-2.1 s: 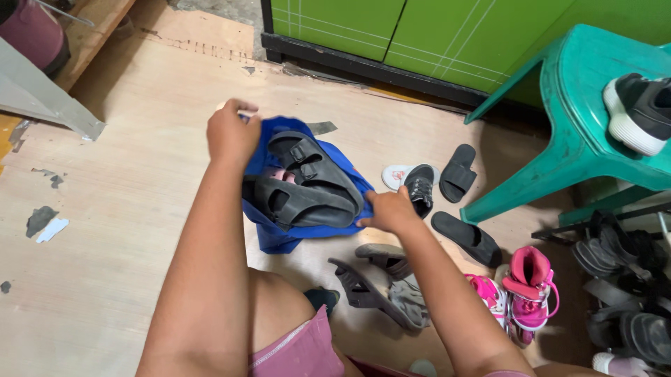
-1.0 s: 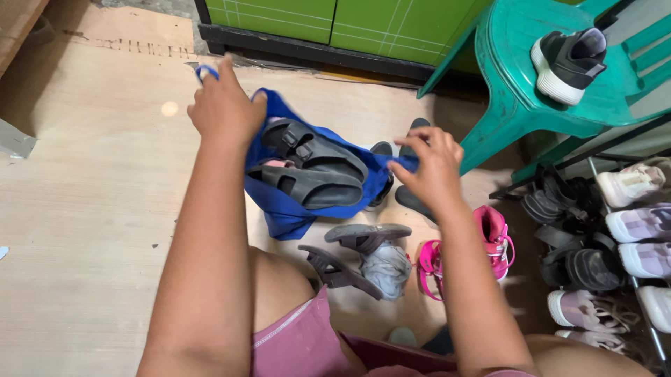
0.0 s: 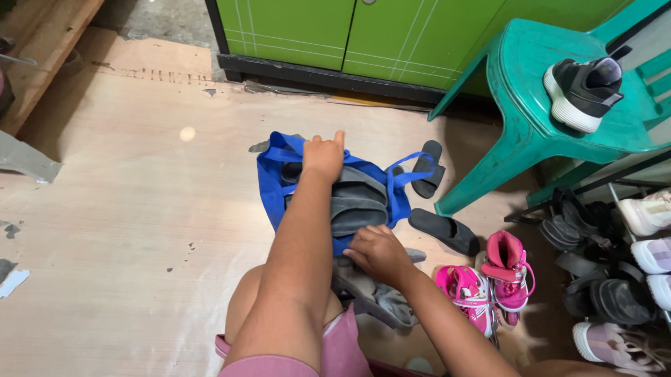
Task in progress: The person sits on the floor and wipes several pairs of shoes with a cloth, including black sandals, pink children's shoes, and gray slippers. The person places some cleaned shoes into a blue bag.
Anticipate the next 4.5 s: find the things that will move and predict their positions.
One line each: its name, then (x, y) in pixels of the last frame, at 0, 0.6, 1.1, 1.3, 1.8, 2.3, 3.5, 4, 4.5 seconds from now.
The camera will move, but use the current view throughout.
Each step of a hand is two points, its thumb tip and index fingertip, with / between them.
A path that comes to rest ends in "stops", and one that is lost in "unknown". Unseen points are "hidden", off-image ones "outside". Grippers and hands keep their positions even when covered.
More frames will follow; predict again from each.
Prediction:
blue fabric tote bag: (335, 194) (334, 196) (325, 195) (328, 191) (317, 205) (314, 195) (317, 197) (320, 191) (320, 191)
gray-brown cross-strap slipper: (362, 299) (362, 299) (362, 299) (362, 299) (362, 299) (362, 299) (362, 299) (362, 299) (451, 285)
left hand: (335, 151)/(337, 143) (285, 123)/(292, 119) (264, 140)/(267, 142) (282, 151)/(273, 149) (260, 144)/(252, 143) (263, 153)/(247, 134) (305, 259)/(298, 235) (380, 191)/(390, 179) (392, 207)/(398, 196)
right hand: (346, 257)/(354, 254) (393, 217)/(393, 213) (355, 229)/(347, 202) (343, 235)/(339, 221) (370, 232)/(371, 224) (357, 241)/(361, 232) (394, 148)/(385, 143) (451, 201)/(444, 196) (374, 295)/(385, 287)

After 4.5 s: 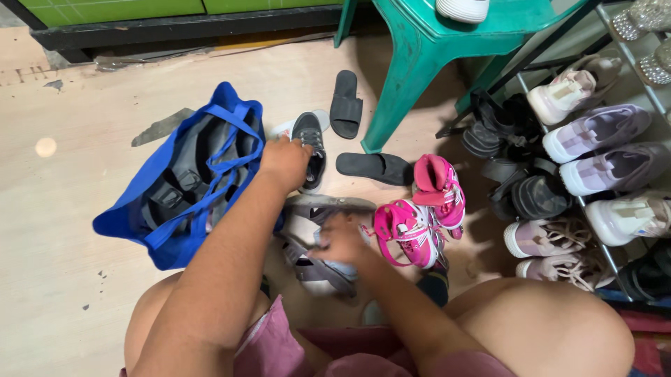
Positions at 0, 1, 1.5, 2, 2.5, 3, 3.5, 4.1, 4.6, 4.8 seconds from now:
blue fabric tote bag: (189, 180) (189, 180) (189, 180) (210, 186) (215, 193) (199, 198) (150, 211) (196, 198) (209, 195) (203, 199)
gray-brown cross-strap slipper: (318, 266) (332, 233) (328, 224) (341, 182) (324, 151) (314, 150) (297, 157) (231, 204) (188, 206) (230, 173)
gray-brown cross-strap slipper: (325, 209) (323, 204) (315, 201) (327, 131) (297, 105) (290, 104) (273, 114) (204, 205) (183, 220) (183, 220)
left hand: (299, 167)/(304, 152) (293, 172)/(297, 167) (299, 163)/(305, 154) (183, 150)/(181, 124) (132, 162)/(135, 148) (226, 231)/(225, 222) (256, 326)/(235, 312) (164, 192)/(154, 168) (133, 179)/(142, 153) (133, 179)/(145, 156)
right hand: (314, 259)/(326, 247) (327, 228)/(323, 215) (336, 212)/(327, 205) (368, 162)/(358, 147) (365, 129)/(344, 119) (369, 128)/(353, 117) (344, 130)/(326, 123) (269, 172)/(250, 172) (229, 169)/(213, 162) (282, 143)/(274, 135)

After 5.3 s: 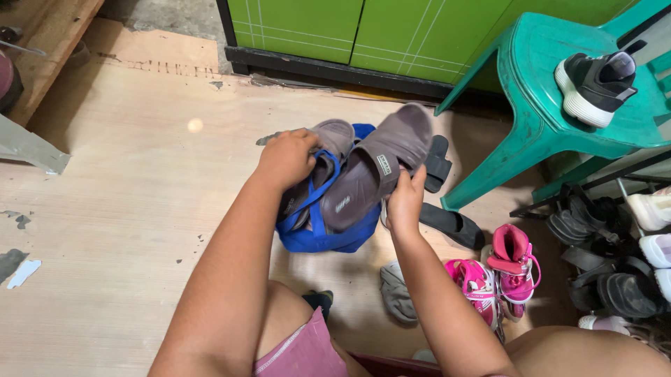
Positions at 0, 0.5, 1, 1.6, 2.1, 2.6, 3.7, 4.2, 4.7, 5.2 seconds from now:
blue fabric tote bag: (325, 199) (329, 200) (329, 200) (322, 205) (322, 199) (311, 189) stops
gray-brown cross-strap slipper: (377, 168) (351, 173) (334, 188) (327, 201) (336, 201) (345, 189) (334, 191) stops
gray-brown cross-strap slipper: (318, 168) (308, 147) stops
black slide slipper: (452, 224) (452, 224) (452, 224) (452, 224) (452, 224) (452, 224) (452, 224) (459, 213) (445, 213) (451, 217)
left hand: (312, 161)/(319, 143) (340, 186)/(358, 134) (329, 188)/(335, 170) (317, 200)/(327, 185) (351, 190)/(343, 179) (360, 171)/(348, 157) (446, 175)/(451, 152) (412, 181)/(404, 162) (440, 185)/(435, 177) (436, 175)/(427, 172)
right hand: (401, 164)/(407, 151) (371, 180)/(367, 170) (351, 192)/(359, 152) (371, 141)/(350, 159) (379, 115)/(371, 117) (389, 149)/(392, 138) (464, 233)/(476, 224) (456, 224)/(477, 223) (436, 225)/(447, 216) (453, 228)/(452, 226)

